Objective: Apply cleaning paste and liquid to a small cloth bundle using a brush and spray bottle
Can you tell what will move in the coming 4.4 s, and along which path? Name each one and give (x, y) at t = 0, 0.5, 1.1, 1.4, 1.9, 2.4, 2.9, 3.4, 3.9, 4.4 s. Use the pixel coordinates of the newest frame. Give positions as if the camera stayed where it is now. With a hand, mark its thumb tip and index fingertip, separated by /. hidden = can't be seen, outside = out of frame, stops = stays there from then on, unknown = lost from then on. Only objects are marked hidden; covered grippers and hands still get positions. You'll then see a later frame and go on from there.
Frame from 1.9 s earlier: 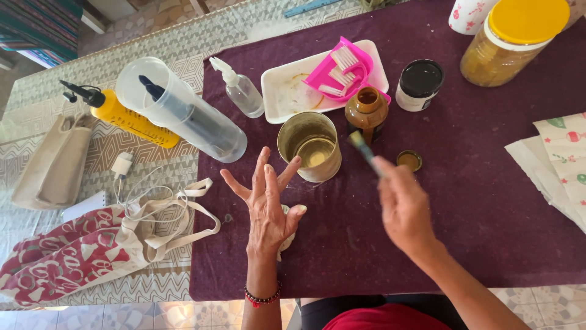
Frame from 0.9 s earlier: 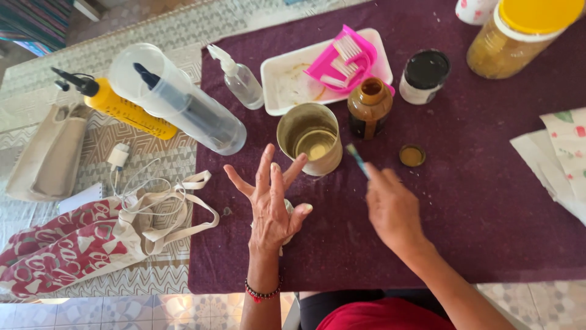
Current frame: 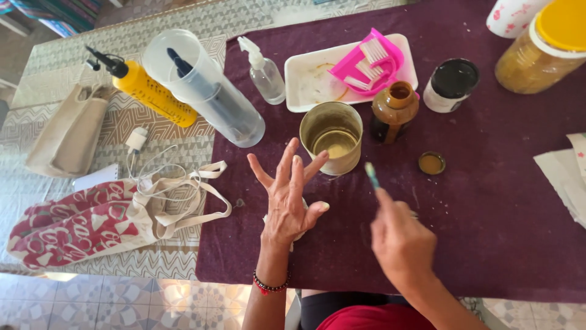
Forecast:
blue-handled paintbrush: (376, 186) (379, 173) (418, 193) (420, 193) (408, 192) (362, 178) (312, 193) (342, 178) (390, 154) (404, 175)
open painted tin can: (331, 138) (331, 138) (338, 136) (340, 138) (317, 144) (307, 150) stops
left hand: (329, 205)/(301, 156) (333, 206)/(304, 153) (353, 157)/(348, 112) (347, 151)/(352, 108) (301, 155)/(314, 120) (283, 161)/(295, 134) (281, 159)/(296, 133) (282, 162)/(295, 133) (283, 163)/(292, 130) (329, 158)/(324, 126)
right hand: (379, 210)/(373, 189) (387, 202)/(379, 181) (432, 212)/(429, 197) (432, 213)/(430, 198) (420, 208)/(415, 193) (373, 200)/(367, 175) (329, 212)/(320, 193) (356, 199)/(349, 185) (401, 175)/(395, 155) (416, 196)/(412, 177)

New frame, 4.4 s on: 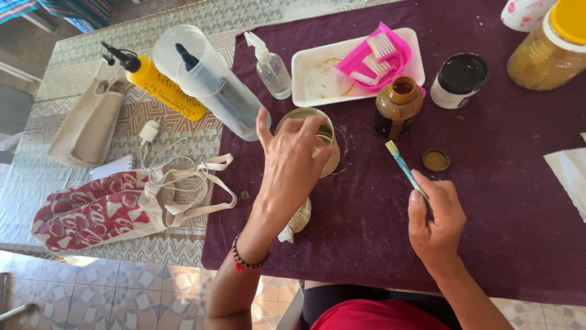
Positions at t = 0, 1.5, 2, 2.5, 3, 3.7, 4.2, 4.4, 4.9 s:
blue-handled paintbrush: (406, 170) (368, 181) (340, 176) (394, 153) (391, 167) (390, 169) (382, 171) (366, 173) (357, 171)
open painted tin can: (309, 141) (331, 131) (329, 132) (327, 132) (318, 139) (325, 143) stops
left hand: (331, 151)/(327, 119) (306, 141)/(322, 97) (310, 147)/(321, 105) (308, 144)/(324, 109) (289, 139)/(305, 108) (336, 147)/(338, 110) (320, 163)/(341, 118) (316, 168)/(338, 121) (309, 159)/(339, 124)
right hand: (417, 191)/(414, 172) (384, 193)/(378, 178) (348, 206)/(345, 182) (400, 178)/(399, 155) (401, 186)/(397, 165) (400, 187)/(393, 166) (390, 190)/(384, 169) (375, 194)/(369, 174) (376, 192)/(367, 172)

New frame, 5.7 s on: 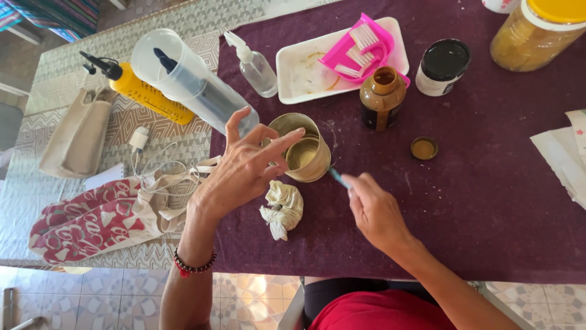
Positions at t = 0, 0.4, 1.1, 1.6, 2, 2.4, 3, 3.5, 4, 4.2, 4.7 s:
blue-handled paintbrush: (342, 181) (353, 165) (377, 162) (374, 167) (388, 165) (448, 165) (462, 158) (461, 160) (429, 159) (447, 160) (451, 158)
open painted tin can: (299, 147) (299, 147) (297, 133) (301, 135) (314, 126) stops
stained white cloth: (282, 209) (282, 209) (282, 209) (282, 209) (282, 209) (282, 209) (361, 169) (382, 177) (396, 161) (373, 176) (383, 177)
left hand: (284, 163)/(301, 131) (280, 167)/(301, 131) (276, 135)/(286, 97) (280, 147)/(287, 98) (321, 133)/(314, 94) (318, 154)/(293, 125) (363, 183)/(362, 182) (380, 196)/(373, 186) (360, 165)/(377, 166) (343, 162)/(362, 169) (367, 190)/(376, 176)
right hand: (352, 193)/(343, 178) (364, 182)/(355, 168) (388, 180)/(381, 161) (386, 183)/(378, 167) (401, 184)/(395, 168) (468, 184)/(459, 170) (474, 174)/(470, 155) (476, 178)/(460, 176) (386, 190)/(417, 183) (399, 186)/(431, 190) (401, 190)/(432, 185)

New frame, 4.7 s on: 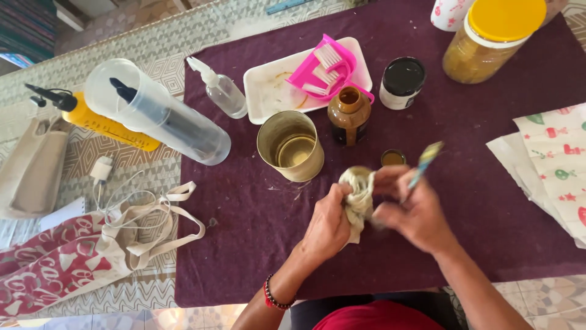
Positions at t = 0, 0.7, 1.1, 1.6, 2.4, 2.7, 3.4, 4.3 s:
blue-handled paintbrush: (419, 171) (464, 163) (449, 161) (376, 196) (387, 199) (384, 208) (407, 187) hidden
stained white cloth: (357, 197) (392, 202) (367, 215) (355, 203) (361, 199) (355, 212) (339, 201) (345, 205)
left hand: (344, 208)/(351, 194) (365, 219)/(369, 215) (350, 205)/(349, 214) (356, 216)/(351, 191) (357, 207)/(352, 209) (349, 206)/(357, 201) (332, 200)/(340, 192) (343, 207)/(344, 206)
right hand: (376, 206)/(405, 199) (390, 192)/(431, 201) (409, 176)/(436, 192) (378, 218)/(381, 214) (396, 210)/(399, 203) (389, 218)/(391, 223) (419, 205)/(413, 209) (360, 233)/(363, 241)

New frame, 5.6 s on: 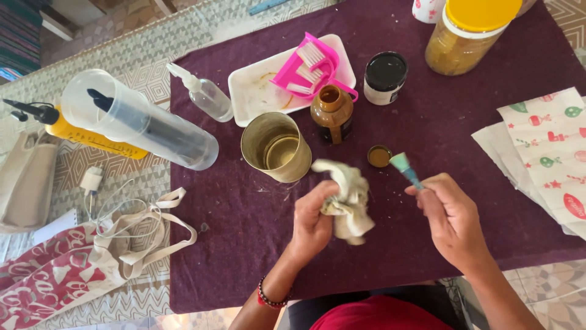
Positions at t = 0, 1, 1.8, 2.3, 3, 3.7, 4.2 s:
blue-handled paintbrush: (413, 178) (364, 200) (347, 201) stops
stained white cloth: (347, 199) (341, 195) (331, 199) stops
small clear spray bottle: (207, 97) (207, 97) (203, 88) (183, 94) (409, 239) (403, 238) (406, 242)
left hand: (328, 202)/(339, 187) (343, 240)/(335, 221) (222, 97)/(186, 78) (195, 118)/(64, 98) (344, 252)/(341, 242) (332, 267)/(338, 254) (329, 268)/(339, 257)
right hand: (422, 192)/(408, 191) (384, 202)/(376, 198) (312, 206)/(307, 172) (169, 138)/(136, 42) (376, 230)/(364, 217) (368, 218)/(361, 216) (369, 221)/(359, 215)

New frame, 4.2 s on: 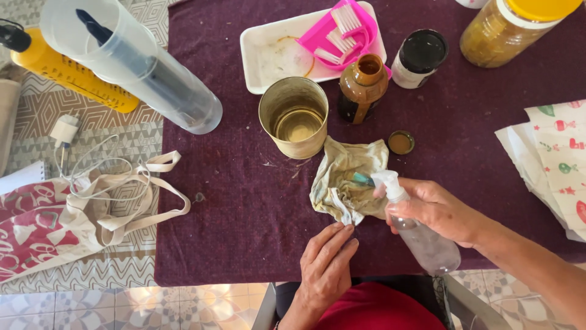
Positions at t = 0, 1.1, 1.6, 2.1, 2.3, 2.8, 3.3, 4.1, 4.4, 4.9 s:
small clear spray bottle: (420, 231) (422, 236) (422, 234) (418, 230) (417, 236) (417, 233) (419, 233) (428, 235) (481, 125) (467, 104)
left hand: (346, 251)/(356, 241) (350, 244)/(357, 226) (379, 235)/(359, 201) (360, 232)/(354, 216) (357, 231)/(355, 216) (353, 231)/(355, 217) (353, 231)/(355, 218) (353, 232)/(356, 219) (334, 226)/(333, 214) (339, 198)/(316, 192)
right hand: (388, 206)/(374, 199) (393, 215)/(376, 198) (394, 211)/(383, 206) (389, 208)/(380, 203) (386, 215)/(377, 212) (389, 213)/(375, 202) (390, 212)/(381, 208) (403, 209)/(392, 202) (486, 123)/(521, 76) (459, 105)/(530, 61)

